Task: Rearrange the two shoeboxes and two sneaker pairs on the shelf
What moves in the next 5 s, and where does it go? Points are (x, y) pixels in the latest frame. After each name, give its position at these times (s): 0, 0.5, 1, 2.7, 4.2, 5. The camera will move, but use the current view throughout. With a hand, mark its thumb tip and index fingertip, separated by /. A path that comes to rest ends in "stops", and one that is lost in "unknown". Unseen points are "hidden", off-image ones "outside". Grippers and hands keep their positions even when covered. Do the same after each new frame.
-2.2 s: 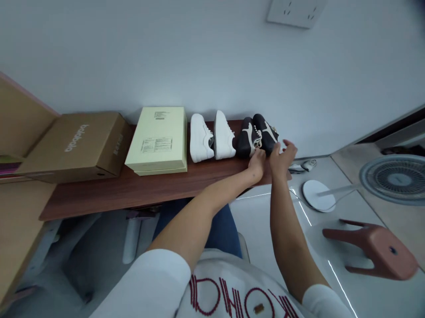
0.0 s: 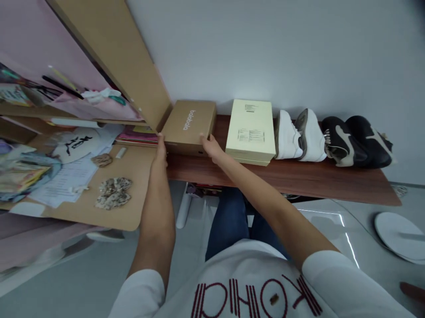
brown shoebox: (189, 126) (184, 125) (193, 129) (195, 127) (192, 121) (204, 122)
right hand: (199, 133)/(204, 134) (214, 147)/(209, 148) (208, 147)/(215, 144) (211, 134)/(221, 137) unknown

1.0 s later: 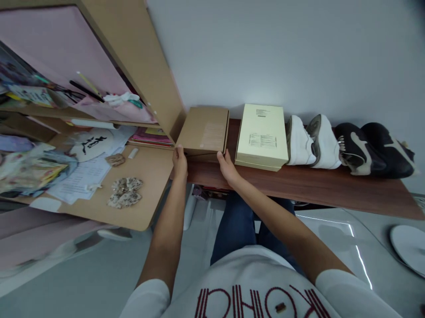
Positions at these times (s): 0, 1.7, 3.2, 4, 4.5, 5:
brown shoebox: (204, 133) (205, 130) (204, 124) (216, 125) (202, 130) (202, 129)
left hand: (177, 145)/(182, 146) (177, 137)/(181, 136) (176, 125)/(184, 128) (196, 147)/(196, 149) (172, 136)/(173, 134) (179, 137)/(177, 134)
right hand: (220, 151)/(225, 148) (222, 138)/(231, 140) unknown

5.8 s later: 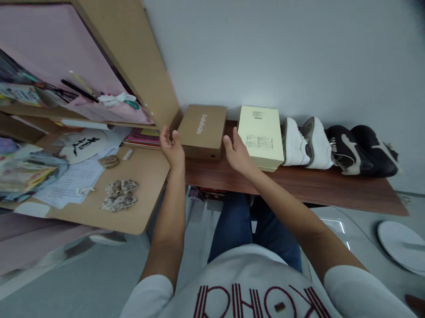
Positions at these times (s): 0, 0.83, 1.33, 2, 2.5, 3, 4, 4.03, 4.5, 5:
pale yellow shoebox: (260, 137) (256, 136) (259, 133) (256, 129) (261, 131) (267, 132) (254, 130) (253, 130) (249, 135) (250, 136)
right hand: (224, 137)/(231, 126) (269, 140)/(277, 133) (273, 141)/(285, 130) unknown

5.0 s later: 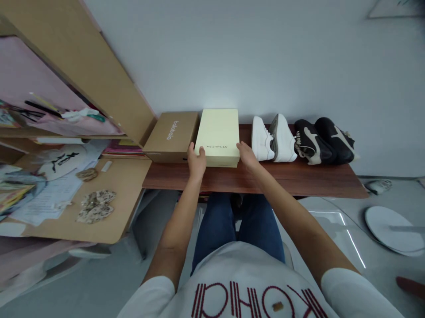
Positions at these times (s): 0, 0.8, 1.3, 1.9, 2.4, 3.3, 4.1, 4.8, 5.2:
white sneaker: (262, 140) (266, 138) (260, 137) (255, 135) (254, 131) (250, 136) (250, 134) (250, 138) (250, 138)
white sneaker: (284, 140) (285, 140) (283, 138) (280, 137) (276, 135) (270, 137) stops
left hand: (201, 147)/(194, 141) (263, 145)/(260, 131) (273, 159)/(278, 150) (262, 154)/(269, 153) (259, 149)/(261, 149) (252, 149)/(257, 149) (261, 149)/(262, 140) (309, 164)/(309, 154) (321, 162)/(314, 158)
right hand: (237, 142)/(237, 141) (298, 134)/(290, 133) (287, 152)/(286, 146) (281, 155)/(283, 153) (279, 152)/(278, 143) (271, 152)/(269, 145) (272, 148)/(272, 142) (346, 146)/(344, 142) (338, 161)/(342, 156)

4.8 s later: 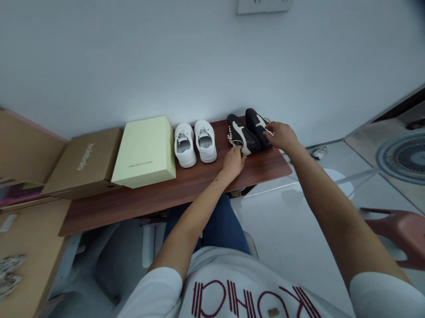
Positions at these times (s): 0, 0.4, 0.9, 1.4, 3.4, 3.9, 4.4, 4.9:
brown shoebox: (84, 163) (84, 163) (84, 163) (84, 163) (93, 162) (52, 164) (82, 169) (76, 164)
black sneaker with cream stripe: (242, 135) (241, 134) (229, 129) (232, 130) (235, 135) stops
left hand: (243, 158)/(241, 148) (253, 153)/(248, 150) (242, 149)/(243, 145) (241, 150)/(243, 146) (63, 189)/(78, 192) (57, 183)/outside (110, 196)/(104, 181) (122, 181)/(131, 176)
right hand: (265, 135)/(265, 131) (267, 148)/(270, 142) (260, 148)/(260, 139) (257, 148)/(256, 139) (78, 190)/(104, 171) (85, 184)/(96, 179) (88, 191)/(93, 187) (163, 165)/(168, 167)

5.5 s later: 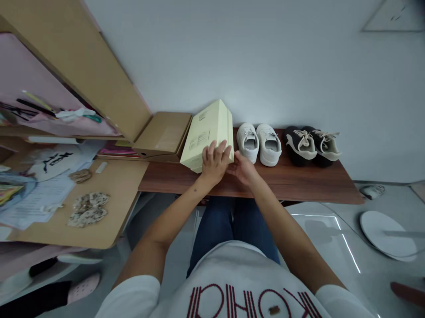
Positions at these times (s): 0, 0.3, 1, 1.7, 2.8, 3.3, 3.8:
white sneaker: (248, 142) (248, 142) (251, 138) (248, 140) (243, 141) (243, 141) (256, 140)
white sneaker: (269, 144) (269, 144) (279, 139) (280, 144) (279, 144) (279, 144) (280, 140)
black sneaker with cream stripe: (301, 145) (301, 145) (301, 145) (301, 145) (307, 141) stops
black sneaker with cream stripe: (325, 148) (325, 148) (325, 148) (325, 148) (327, 143) stops
left hand: (228, 161)/(230, 148) (227, 168)/(235, 160) (248, 149)/(243, 151) (250, 158)/(237, 148) (310, 160)/(298, 148) (271, 164)/(260, 150) (270, 158)/(254, 143)
right hand: (234, 151)/(227, 154) (239, 161)/(236, 160) (285, 149)/(288, 152) (290, 165)/(294, 161) unknown

